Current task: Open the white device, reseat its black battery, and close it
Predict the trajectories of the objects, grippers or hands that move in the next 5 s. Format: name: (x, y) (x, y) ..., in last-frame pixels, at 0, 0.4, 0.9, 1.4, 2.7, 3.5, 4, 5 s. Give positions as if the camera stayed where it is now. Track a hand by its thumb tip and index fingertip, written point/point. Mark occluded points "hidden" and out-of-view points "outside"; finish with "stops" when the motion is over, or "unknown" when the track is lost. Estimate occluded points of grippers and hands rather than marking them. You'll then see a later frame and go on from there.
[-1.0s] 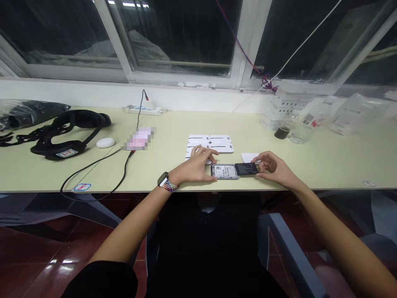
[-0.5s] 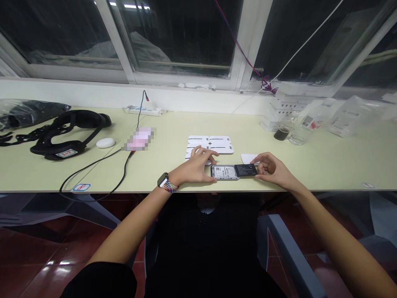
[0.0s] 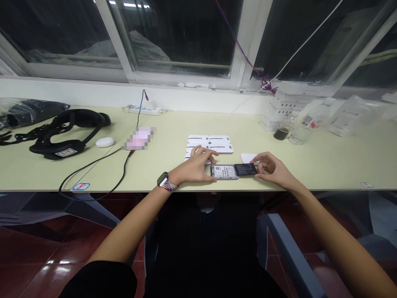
black battery: (246, 170) (245, 169) (231, 164) (224, 170) (225, 171) hidden hidden hidden
white back cover: (249, 157) (249, 157) (249, 157) (249, 157) (247, 160) (224, 170) (225, 169) (228, 175)
left hand: (215, 181)/(219, 158) (215, 181)/(219, 158) (216, 181)/(220, 157) (215, 180)/(220, 156) (215, 180)/(221, 156) (218, 179)/(221, 167) (220, 177)/(219, 166) (217, 180)/(215, 175)
right hand: (254, 174)/(256, 162) (253, 173)/(254, 159) (233, 167)/(233, 146) (219, 176)/(214, 164) (249, 158)/(252, 165) (223, 166)/(224, 168) (222, 164)/(225, 167) (234, 180)/(244, 179)

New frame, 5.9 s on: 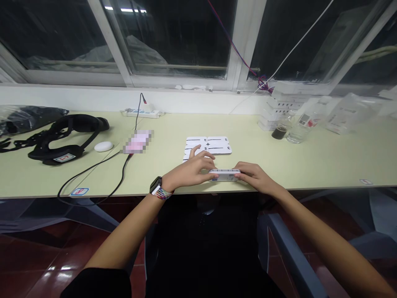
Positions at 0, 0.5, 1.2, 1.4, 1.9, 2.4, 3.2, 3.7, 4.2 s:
white pocket device: (225, 174) (229, 174) (219, 133) (217, 134) (217, 135) (218, 139) stops
white pocket device: (220, 149) (220, 149) (220, 149) (220, 149) (218, 151) (219, 160) (225, 177) (221, 172) (222, 173)
white pocket device: (218, 141) (218, 141) (218, 141) (218, 141) (216, 143) (217, 150) stops
left hand: (220, 177)/(220, 179) (215, 171)/(219, 170) (208, 162)/(212, 155) (208, 162)/(212, 156) (208, 162)/(212, 153) (209, 162)/(211, 153) (208, 162)/(212, 155) (221, 178)/(223, 163) (222, 181)/(222, 170)
right hand: (234, 174)/(231, 178) (236, 183)/(230, 170) (219, 136)/(215, 133) (220, 136)/(214, 132) (213, 139)/(212, 134) (216, 145)/(215, 139) (232, 185)/(226, 173) (225, 165)/(227, 168) (238, 177)/(231, 176)

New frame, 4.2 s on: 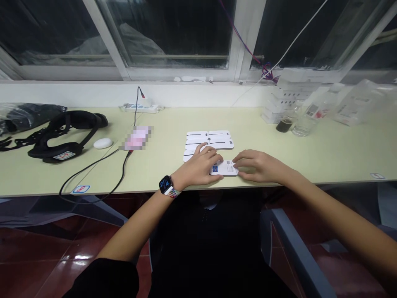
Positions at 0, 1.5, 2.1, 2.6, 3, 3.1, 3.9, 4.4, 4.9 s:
white back cover: (225, 167) (225, 168) (225, 168) (235, 157) (247, 161) (248, 161) (253, 163) (247, 163) (225, 167)
left hand: (225, 177)/(224, 166) (226, 178)/(224, 161) (225, 179)/(222, 163) (230, 180)/(227, 152) (221, 179)/(222, 151) (217, 178)/(219, 152) (217, 178)/(220, 155) (218, 178)/(218, 148) (217, 178)/(221, 164)
right hand: (241, 172)/(234, 172) (233, 175)/(232, 170) (239, 169)/(230, 171) (246, 157)/(245, 161) (257, 161)/(254, 154) (258, 161)/(255, 155) (266, 159)/(262, 154) (257, 160)/(257, 158) (242, 166)/(231, 165)

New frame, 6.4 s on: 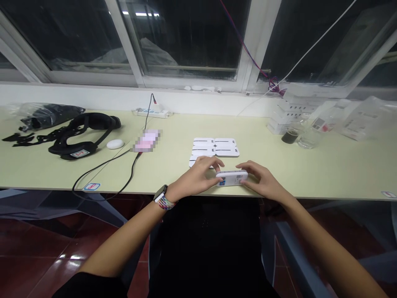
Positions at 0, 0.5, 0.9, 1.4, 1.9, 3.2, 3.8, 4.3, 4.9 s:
white pocket device: (225, 142) (225, 142) (225, 142) (225, 142) (225, 142) (226, 151) stops
white pocket device: (232, 177) (236, 176) (236, 175) (229, 134) (225, 136) (225, 142) stops
white pocket device: (227, 151) (227, 151) (227, 151) (227, 151) (227, 151) (227, 162) (226, 162) (231, 169) (231, 176)
left hand: (223, 179)/(225, 171) (229, 178)/(227, 177) (223, 173)/(228, 177) (213, 168)/(213, 154) (212, 169)/(211, 158) (211, 168)/(211, 158) (211, 167)/(211, 157) (213, 168)/(212, 153) (225, 185)/(227, 171)
right hand: (241, 179)/(237, 169) (247, 178)/(244, 177) (237, 185)/(233, 174) (230, 139)/(226, 134) (226, 137)/(222, 131) (224, 147)/(222, 141) (225, 147)/(222, 141) (239, 178)/(231, 173) (234, 170)/(230, 166)

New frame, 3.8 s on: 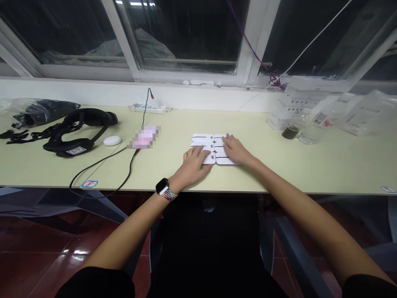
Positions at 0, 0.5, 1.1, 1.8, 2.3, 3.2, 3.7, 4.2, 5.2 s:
white pocket device: (226, 159) (232, 166) (232, 173) (230, 175) (229, 175) (230, 181) (232, 176) (232, 177) (228, 179)
white back cover: hidden hidden (231, 171) (229, 172) (229, 172) (230, 172) (245, 159) (237, 160) hidden
left hand: (211, 164)/(211, 154) (213, 165)/(212, 149) (225, 182)/(227, 168) (227, 181)/(229, 168) (228, 184)/(226, 172) (228, 187)/(228, 172) (230, 185)/(226, 165) (224, 184)/(224, 166) (224, 183)/(226, 157)
right hand: (225, 143)/(222, 138) (239, 174)/(231, 170) (235, 166)/(230, 163) (247, 178)/(235, 175) (243, 174)/(236, 178) (245, 178)/(238, 174) (254, 155)/(251, 158) (246, 158)/(243, 158) (225, 176)/(227, 178)

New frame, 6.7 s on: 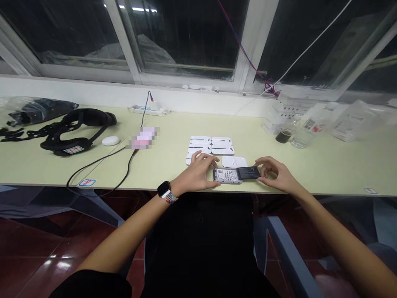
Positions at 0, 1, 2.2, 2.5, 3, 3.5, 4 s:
black battery: (247, 173) (249, 173) (249, 173) (249, 173) (243, 170) (225, 168) (232, 169)
right hand: (256, 176)/(256, 165) (258, 178)/(256, 164) (257, 178)/(255, 164) (257, 177)/(256, 160) (249, 170)/(250, 152) (225, 168)/(222, 149) (231, 171)/(223, 149)

